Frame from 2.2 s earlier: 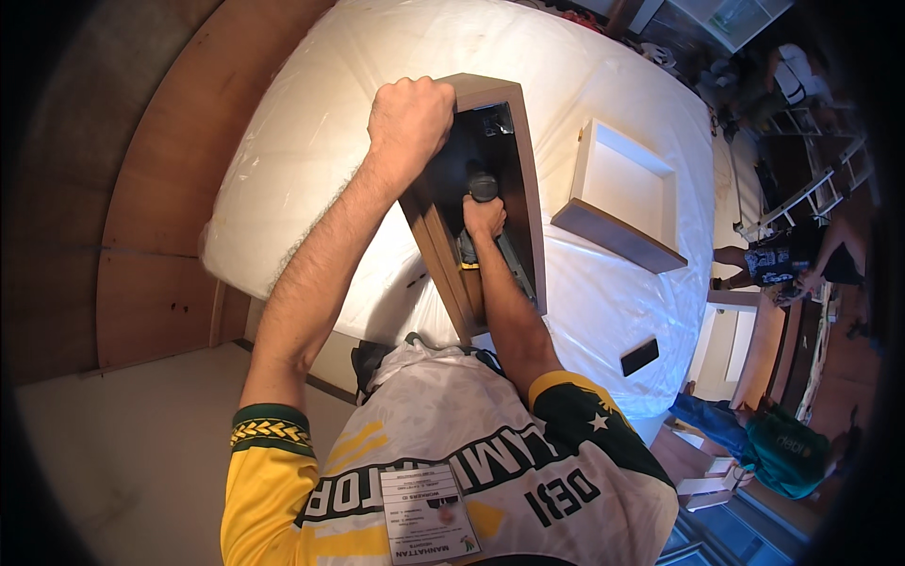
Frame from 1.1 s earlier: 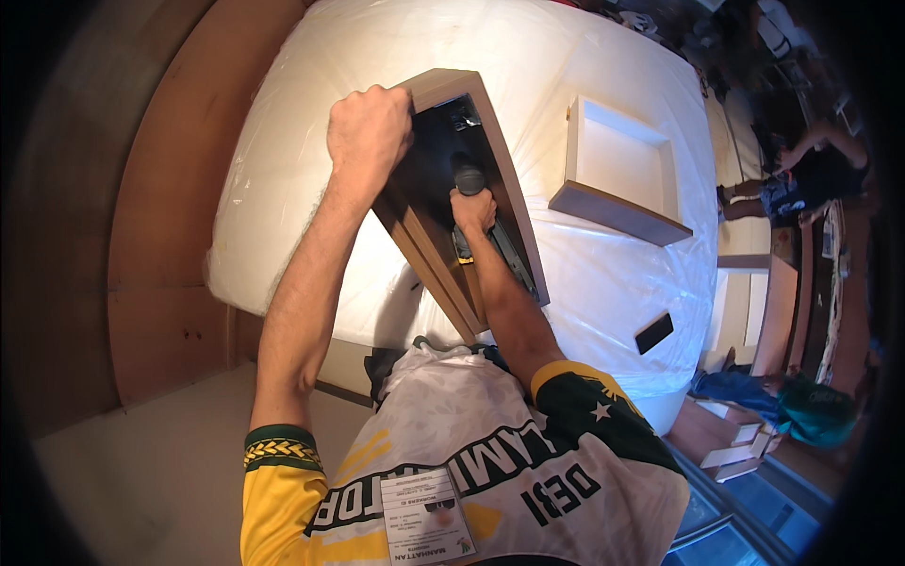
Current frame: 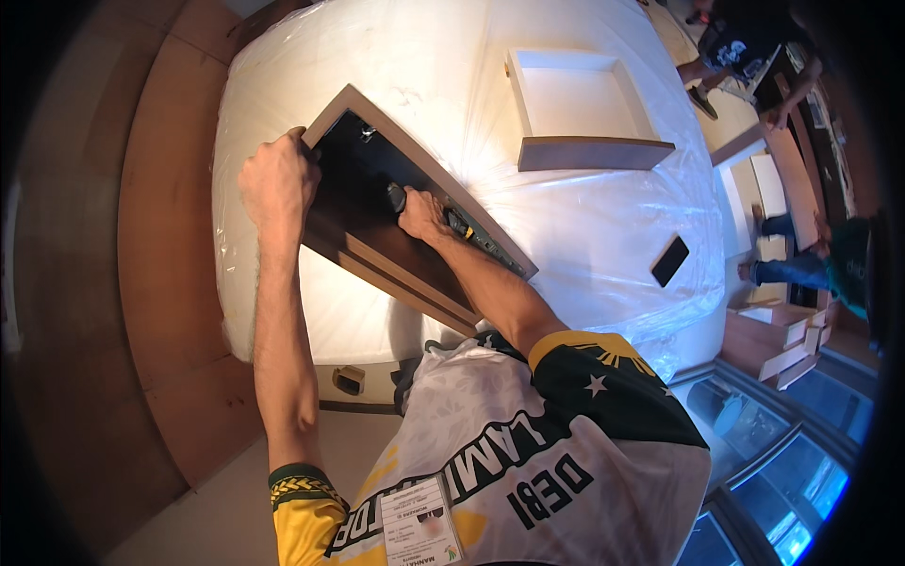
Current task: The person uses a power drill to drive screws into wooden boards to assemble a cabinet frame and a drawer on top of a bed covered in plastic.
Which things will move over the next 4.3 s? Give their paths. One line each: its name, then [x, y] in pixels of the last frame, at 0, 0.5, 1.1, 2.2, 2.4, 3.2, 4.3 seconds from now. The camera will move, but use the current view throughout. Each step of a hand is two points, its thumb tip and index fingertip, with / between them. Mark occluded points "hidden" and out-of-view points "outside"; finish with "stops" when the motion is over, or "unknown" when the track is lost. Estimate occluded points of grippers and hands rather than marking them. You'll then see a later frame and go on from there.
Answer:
black and yellow cordless drill: [413, 205] [412, 204] [408, 203] [402, 203] [398, 201] [409, 211] [583, 270]
left hand: [308, 154]/[300, 136] [311, 151]/[296, 133] [307, 153]/[297, 139] [307, 164]/[294, 140] [314, 163]/[297, 143] [323, 155]/[305, 146] [292, 170]/[283, 154]
right hand: [409, 209]/[407, 192] [407, 209]/[406, 191] [406, 207]/[404, 198] [403, 208]/[405, 197] [404, 208]/[405, 196] [410, 218]/[412, 203] [548, 276]/[579, 262]

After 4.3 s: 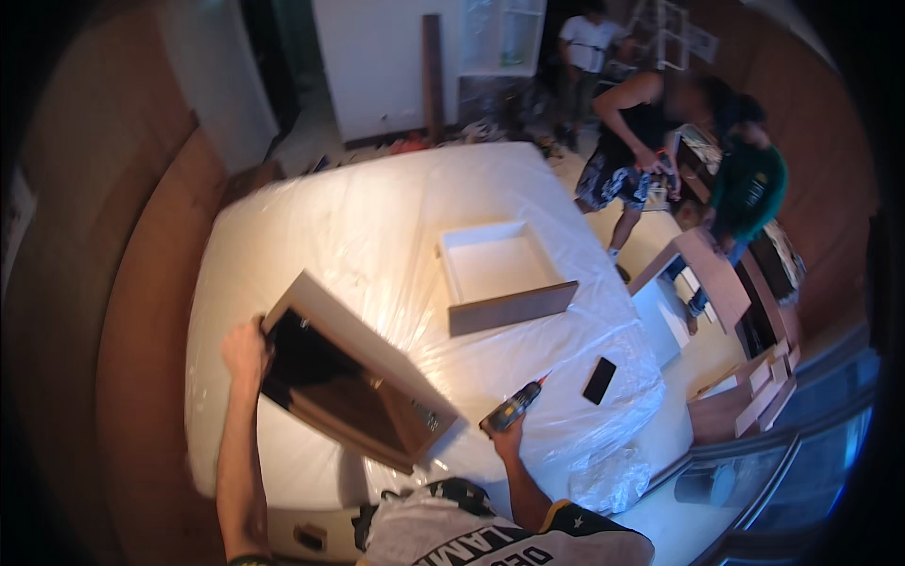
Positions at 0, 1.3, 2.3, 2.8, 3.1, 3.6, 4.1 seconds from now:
brown wooden cabinet frame: [353, 375] [341, 387] [264, 375] [285, 327] [264, 341] [283, 343] [279, 344]
left hand: [268, 333]/[262, 319] [248, 353]/[243, 333] [232, 426]/[232, 429] [357, 398]/[367, 398] [355, 422]/[370, 424] [244, 305]/[236, 285] [225, 288]/[216, 278]
right hand: [484, 422]/[511, 405] [456, 435]/[458, 434] [292, 285]/[298, 276] [230, 279]/[223, 273] [233, 317]/[231, 311] [312, 309]/[306, 275] [492, 436]/[522, 415]

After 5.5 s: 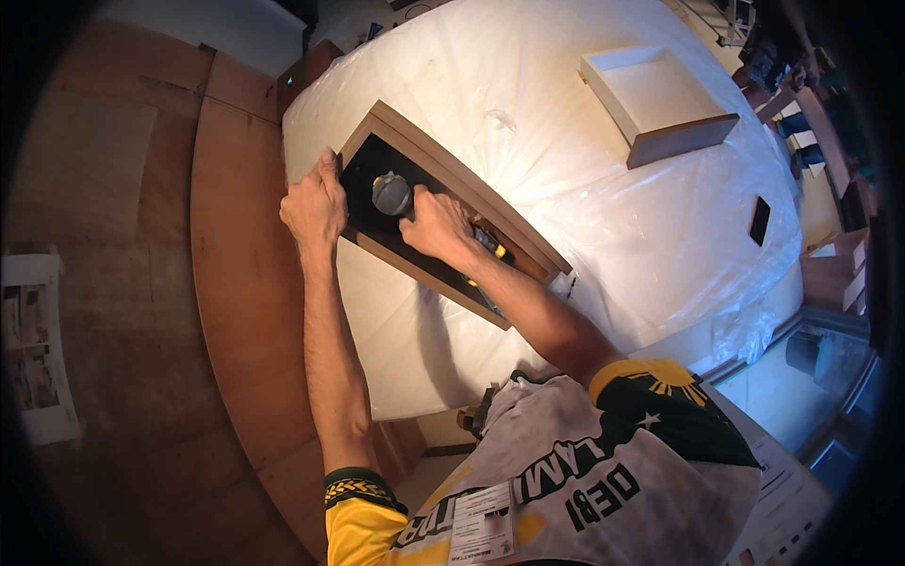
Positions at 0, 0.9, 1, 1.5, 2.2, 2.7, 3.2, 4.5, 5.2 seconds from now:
brown wooden cabinet frame: [441, 212] [431, 207] [432, 206] [432, 207] [434, 203] [428, 201] [425, 198] [441, 218] [448, 212]
black and yellow cordless drill: [413, 207] [412, 207] [410, 206] [406, 205] [404, 188] [423, 196] [423, 195] [428, 230] [442, 246]
left hand: [331, 152]/[332, 165] [364, 167]/[332, 162] [362, 174]/[333, 161] [344, 188]/[332, 153] [345, 185]/[335, 156] [344, 187]/[332, 159] [345, 186]/[332, 159] [340, 183]/[325, 158] [348, 188]/[333, 155]
right hand: [409, 222]/[421, 204] [390, 183]/[399, 174] [390, 183]/[399, 174] [386, 182]/[395, 172] [384, 182]/[393, 173] [383, 181]/[392, 171] [381, 177]/[390, 168] [427, 242]/[428, 227] [444, 260]/[448, 245]

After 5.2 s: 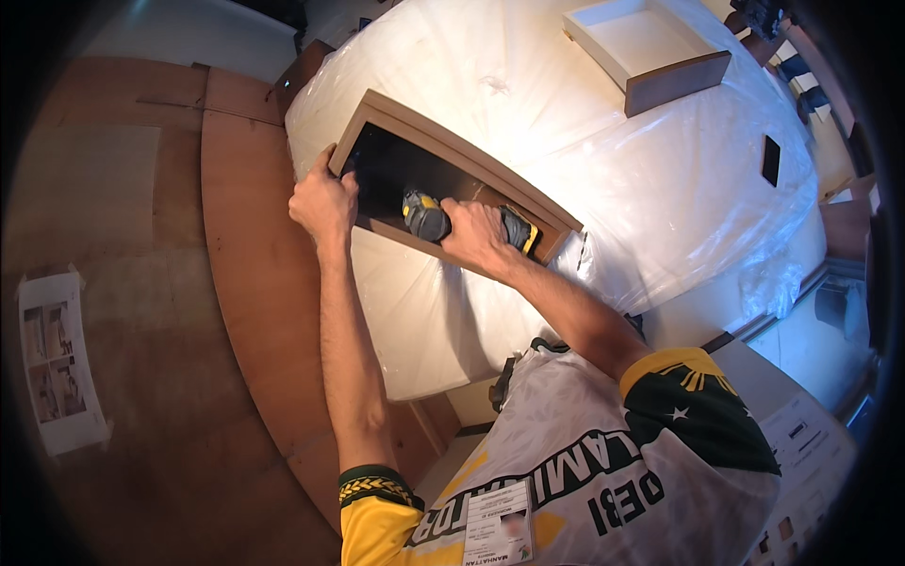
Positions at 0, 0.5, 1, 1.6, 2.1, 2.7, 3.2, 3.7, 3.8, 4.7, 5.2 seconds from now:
brown wooden cabinet frame: [445, 184] [442, 192] [438, 194] [439, 196] [439, 197] [439, 197] [439, 197] [435, 191] [443, 188] [477, 207] [521, 239]
black and yellow cordless drill: [450, 221] [448, 226] [436, 195] [435, 194] [439, 194] [446, 197] [448, 198] [450, 191] [430, 194] [729, 264] [727, 243]
left hand: [349, 176]/[331, 149] [346, 185]/[327, 155] [346, 186]/[329, 152] [345, 184]/[329, 151] [346, 184]/[331, 152] [343, 178]/[328, 155] [345, 185]/[330, 153] [354, 175]/[336, 149] [347, 172]/[331, 150] [479, 269]/[462, 213] [594, 307]/[541, 266]
right hand: [450, 231]/[452, 217] [451, 239]/[454, 217] [421, 201]/[420, 201] [422, 199]/[420, 199] [422, 197]/[418, 190] [417, 189]/[413, 181] [415, 188]/[413, 178] [419, 193]/[419, 181] [424, 202]/[426, 188] [709, 280]/[719, 267] [720, 272]/[723, 254]

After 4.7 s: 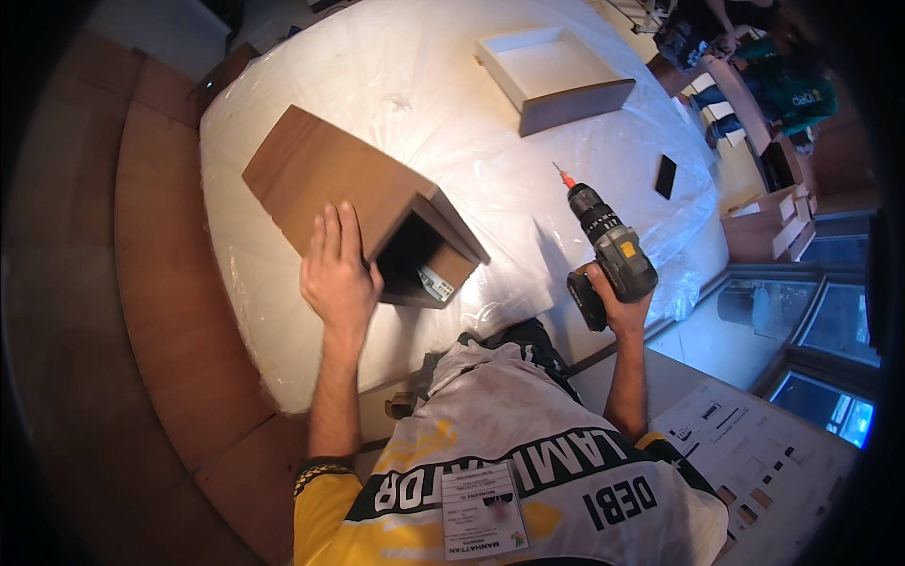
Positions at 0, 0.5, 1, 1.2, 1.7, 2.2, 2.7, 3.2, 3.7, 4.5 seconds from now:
brown wooden cabinet frame: [365, 205] [396, 235] [380, 235] stops
black and yellow cordless drill: [611, 255] [611, 239] [582, 257] [573, 266] [580, 273] [589, 275] [632, 322] [621, 320] [612, 325] [588, 322]
small drill bit with orange collar: [564, 175] [572, 176] [547, 186] [546, 193] [543, 206] [545, 197] [546, 192] [568, 177] stops
left hand: [360, 260]/[346, 202] [471, 294]/[418, 251] [552, 172]/[564, 177] [555, 194]/[552, 202] [562, 202]/[555, 209] [532, 200]/[545, 210] [551, 207]/[519, 203] [496, 247]/[486, 243] [471, 275]/[464, 257] [485, 289]/[471, 273]
right hand: [590, 270]/[601, 259] [603, 265]/[607, 249] [578, 283]/[587, 255] [572, 293]/[578, 266] [575, 293]/[583, 268] [587, 299]/[592, 275] [624, 337]/[630, 325] [620, 338]/[625, 325] [608, 345]/[614, 330] [590, 340]/[595, 327]

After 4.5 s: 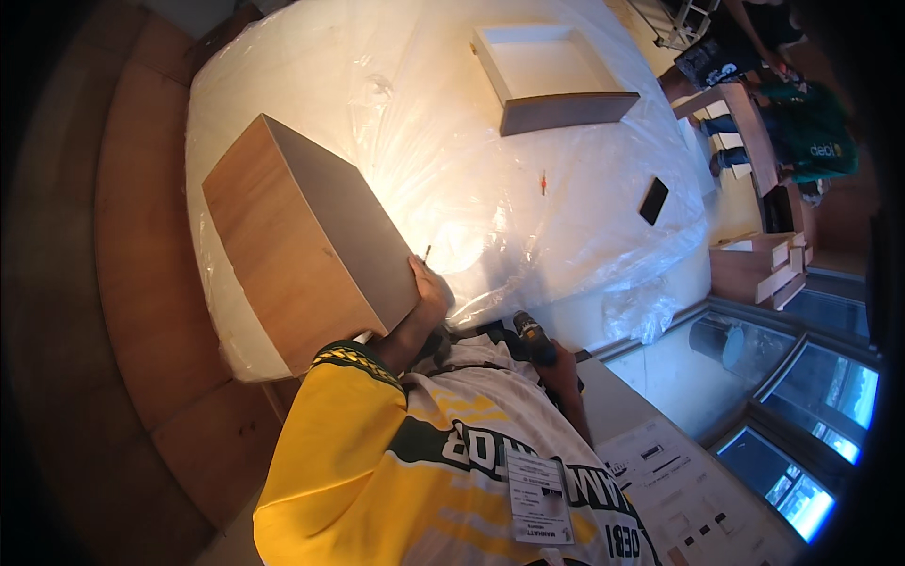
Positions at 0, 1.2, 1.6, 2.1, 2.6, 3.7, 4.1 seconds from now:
black and yellow cordless drill: [534, 340] [533, 345] [567, 319] [592, 308] [600, 322] [586, 330] [586, 322]
long dark screwdriver bit: [426, 256] hidden [496, 208] [590, 228] [592, 252] [607, 249] [539, 191]
left hand: [436, 288]/[425, 269] [441, 255]/[435, 253] [492, 197]/[503, 202] [572, 184]/[594, 192] [579, 231]/[605, 235] [618, 259]/[634, 240] [628, 279]/[624, 283]
right hand: [532, 359]/[541, 346] [527, 360]/[538, 350] [555, 339]/[569, 328] [554, 318]/[569, 305] [567, 319]/[584, 297] [601, 303]/[582, 300] [568, 302]/[572, 284]

